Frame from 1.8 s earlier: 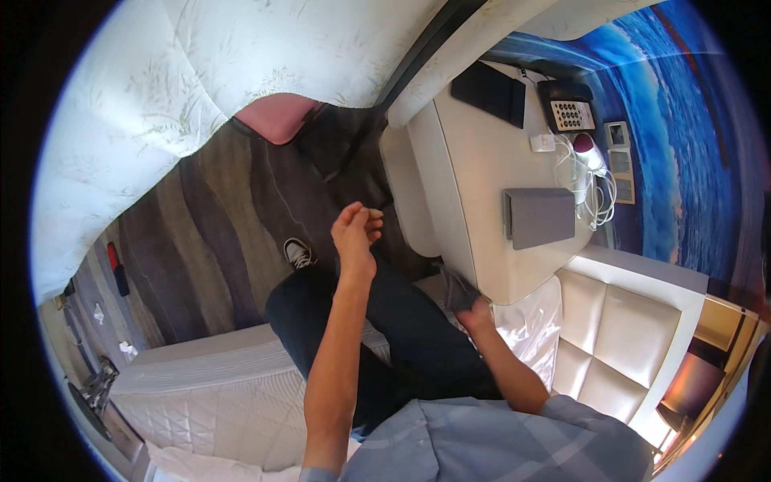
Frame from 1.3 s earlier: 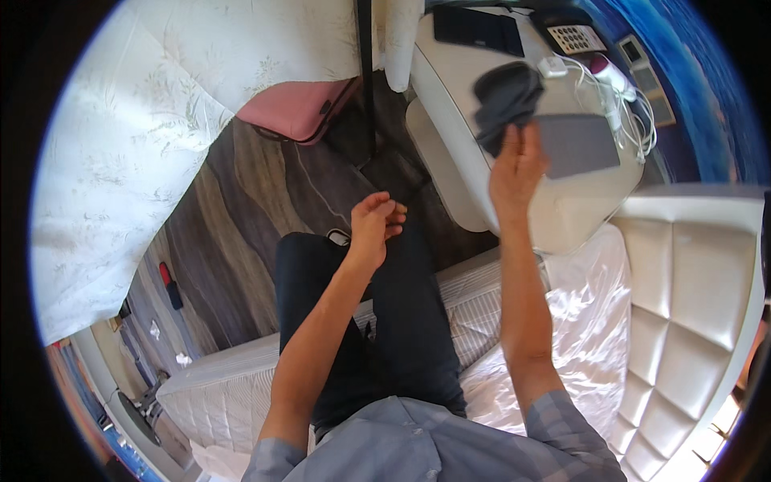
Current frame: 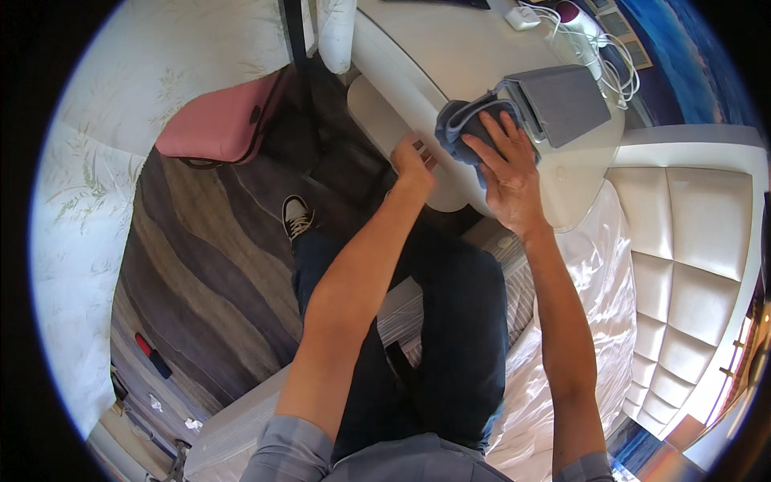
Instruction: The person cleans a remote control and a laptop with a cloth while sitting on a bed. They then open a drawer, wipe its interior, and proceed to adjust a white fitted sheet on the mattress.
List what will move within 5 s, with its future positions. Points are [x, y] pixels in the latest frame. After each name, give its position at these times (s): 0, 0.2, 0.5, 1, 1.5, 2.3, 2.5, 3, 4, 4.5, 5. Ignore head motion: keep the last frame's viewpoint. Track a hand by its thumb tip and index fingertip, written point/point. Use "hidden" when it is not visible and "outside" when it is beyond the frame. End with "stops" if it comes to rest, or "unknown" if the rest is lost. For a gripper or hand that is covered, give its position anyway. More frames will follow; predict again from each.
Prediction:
grey-blue cleaning cloth: [467, 125] [469, 126] [468, 127] [473, 127] [478, 137] [322, 75] [318, 76] [427, 202] [408, 173] [406, 137] [392, 88]
cream nightstand drawer: [407, 111] [407, 111] [417, 117] [393, 149] [398, 149] [407, 140] [407, 142] [401, 141] [395, 138] [387, 139] [402, 154]
left hand: [411, 133]/[413, 136] [409, 132]/[409, 135] [406, 135]/[409, 136] [364, 154]/[388, 155] [373, 160]/[381, 168] [341, 134]/[349, 134] [325, 129]/[335, 132] [351, 115]/[345, 129] [350, 115]/[341, 123] [357, 118]/[347, 123] [384, 127]/[397, 117]
right hand: [490, 164]/[470, 140] [491, 163]/[472, 140] [486, 166]/[470, 142] [490, 163]/[476, 141] [497, 173]/[489, 151] [329, 97]/[333, 91] [328, 98]/[333, 95] [441, 224]/[437, 207] [419, 194]/[416, 189] [407, 169]/[398, 149] [395, 110]/[395, 100]

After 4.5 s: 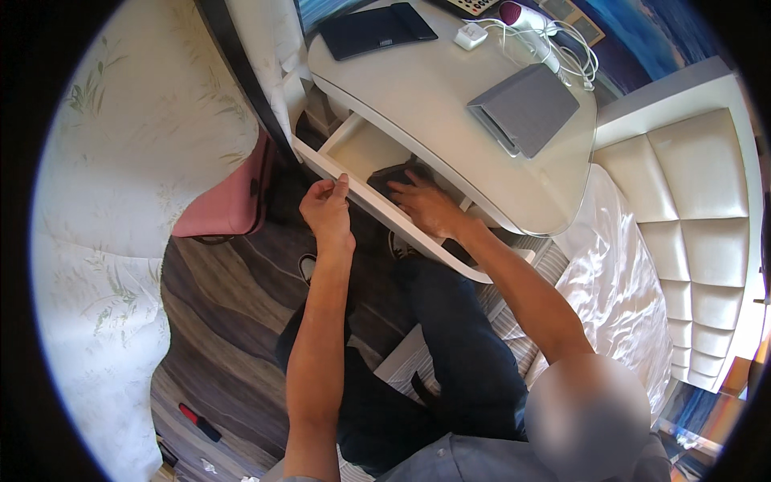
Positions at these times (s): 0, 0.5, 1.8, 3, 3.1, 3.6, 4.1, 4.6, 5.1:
grey-blue cleaning cloth: [395, 181] [371, 137] [446, 222] [450, 250] [455, 250] [462, 247] [317, 130] [339, 120] [363, 170]
cream nightstand drawer: [376, 190] [394, 203] [393, 197] [385, 191] [390, 190] [388, 186] [392, 188] [392, 188] [378, 184]
left hand: [345, 177]/[338, 184] [370, 181]/[378, 169] [369, 182]/[367, 173] [401, 209]/[409, 198] [404, 209]/[410, 197] [407, 208]/[407, 195] [324, 190]/[325, 186] [343, 191]/[345, 183] [356, 190]/[364, 192]
right hand: [403, 210]/[390, 193] [379, 157]/[376, 146] [457, 234]/[450, 218] [463, 260]/[460, 259] [473, 261]/[472, 258] [476, 248]/[470, 245] [323, 130]/[323, 125] [359, 138]/[349, 120] [378, 190]/[371, 174]

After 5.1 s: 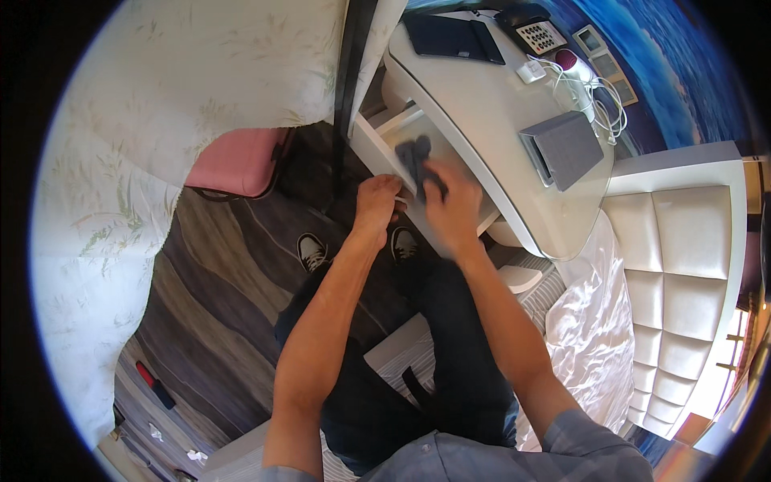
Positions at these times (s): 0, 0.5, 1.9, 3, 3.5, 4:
grey-blue cleaning cloth: [417, 161] [468, 216] [541, 201] [542, 213] [488, 138] [487, 134]
cream nightstand drawer: [412, 178] [461, 179] stops
left hand: [398, 179]/[404, 183] [413, 181]/[404, 164] [407, 266]/[408, 266] [430, 339]/[436, 338] [416, 339]/[421, 340] [440, 343]/[444, 343]
right hand: [427, 184]/[423, 167] [477, 213]/[480, 199] [518, 224]/[528, 201] [532, 240]/[543, 214] [471, 163]/[478, 134] [470, 163]/[475, 131]

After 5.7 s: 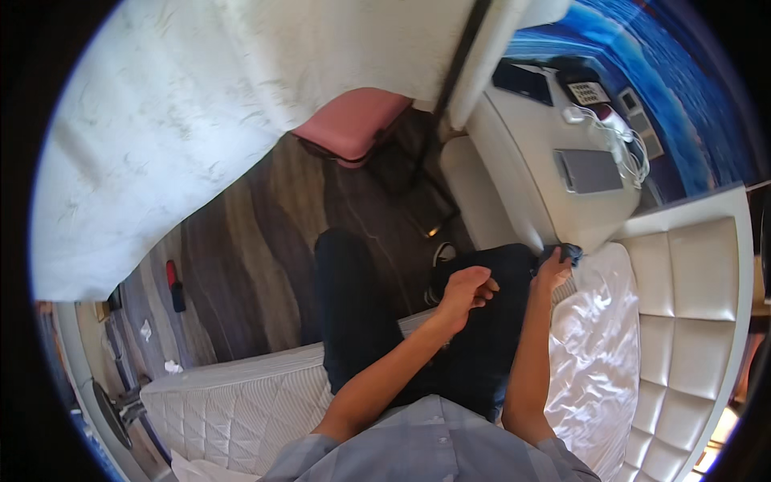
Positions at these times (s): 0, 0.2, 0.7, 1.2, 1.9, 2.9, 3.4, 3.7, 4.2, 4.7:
grey-blue cleaning cloth: [563, 254] [498, 205] [542, 155] [528, 138] [236, 215] [74, 302] [70, 323] [68, 343] [75, 388] hidden
left hand: [482, 270]/[487, 276] [454, 258]/[459, 262] [430, 246]/[436, 249] [374, 172]/[385, 172] [155, 289]/[162, 288] [205, 422]/[209, 418] [167, 388]/[168, 383] [143, 394]/[145, 391] [139, 413]/[140, 410] [137, 414]/[139, 412]
right hand: [556, 240]/[559, 242] [511, 212]/[516, 208] [541, 167]/[550, 152] [528, 160]/[529, 136] [295, 217]/[299, 205] [114, 285]/[120, 283] [98, 294]/[103, 298] [91, 321]/[95, 319] [95, 369]/[97, 368] [73, 375]/[76, 378]

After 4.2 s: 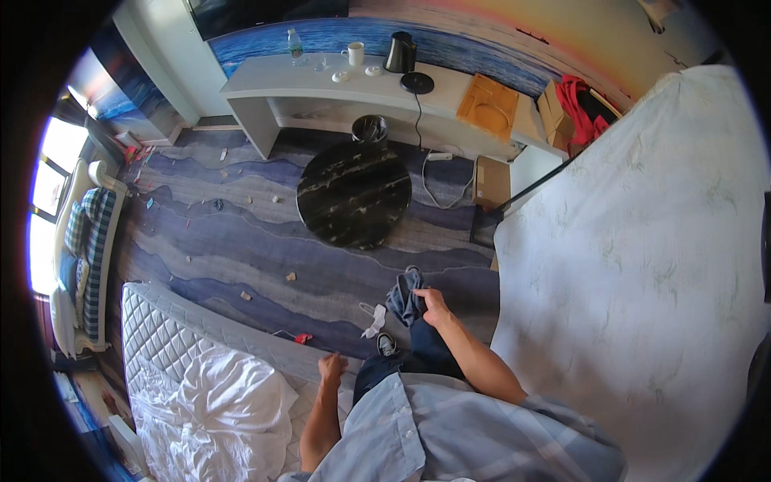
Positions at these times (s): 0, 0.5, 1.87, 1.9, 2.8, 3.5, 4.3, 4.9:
grey-blue cleaning cloth: [406, 296] [430, 112] [422, 110] [422, 110] hidden hidden hidden hidden
white quilted fitted mattress pad: [275, 410] [275, 410] [275, 410] [275, 410] [275, 410] [275, 410] [275, 410] [272, 445]
crumpled white satin sheet: [217, 422] [217, 422] [217, 422] [217, 422] [227, 429] [218, 458] [211, 440] [211, 444]
left hand: [339, 354]/[343, 356] [339, 335]/[341, 336] [428, 409]/[426, 406] [430, 409]/[428, 406] [374, 431]/[376, 426] [347, 444]/[348, 440] [360, 440]/[362, 436] [313, 410]/[316, 406]
right hand: [417, 289]/[417, 289] [440, 135]/[434, 134] [363, 339]/[365, 339] [362, 345]/[364, 344] [272, 378]/[273, 381] [260, 372]/[262, 374] [201, 364]/[197, 346] [269, 370]/[270, 376]

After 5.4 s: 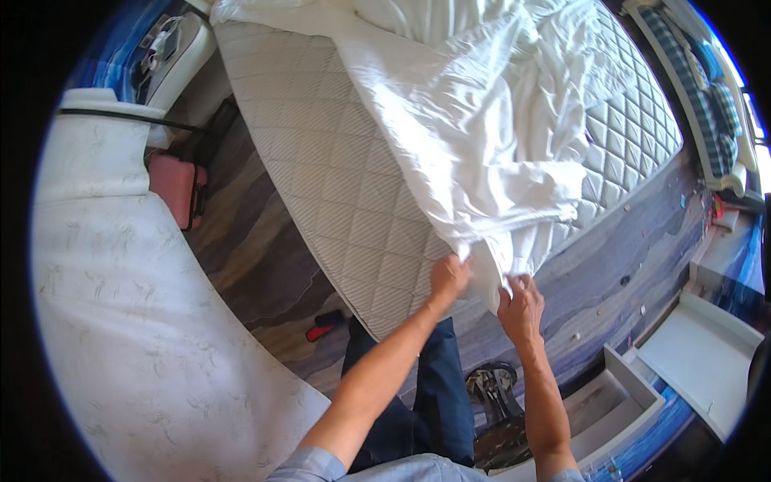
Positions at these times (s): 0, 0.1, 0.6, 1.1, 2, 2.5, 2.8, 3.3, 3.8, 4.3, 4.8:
white quilted fitted mattress pad: [428, 151] [427, 155] [437, 172] [440, 169] [450, 138] [451, 145] [374, 207] [371, 212] [390, 239] [385, 217] [385, 217]
crumpled white satin sheet: [518, 96] [510, 98] [521, 96] [507, 69] stops
left hand: [470, 260]/[459, 265] [474, 269]/[463, 271] [463, 263]/[454, 276] [460, 263]/[459, 272] [393, 317]/[393, 311] [346, 323]/[347, 319] [321, 321]/[330, 315] [340, 303]/[340, 298] [344, 327]/[340, 317] [361, 341]/[360, 336] [359, 327]/[362, 326]
right hand: [500, 294]/[502, 278] [468, 256]/[479, 221] [597, 157]/[594, 157] [510, 188]/[532, 183] [470, 195]/[468, 193] [478, 213]/[481, 209] [373, 356]/[368, 348] [391, 364]/[388, 360] [404, 366]/[409, 360] [377, 370]/[380, 363] [379, 342]/[382, 334]

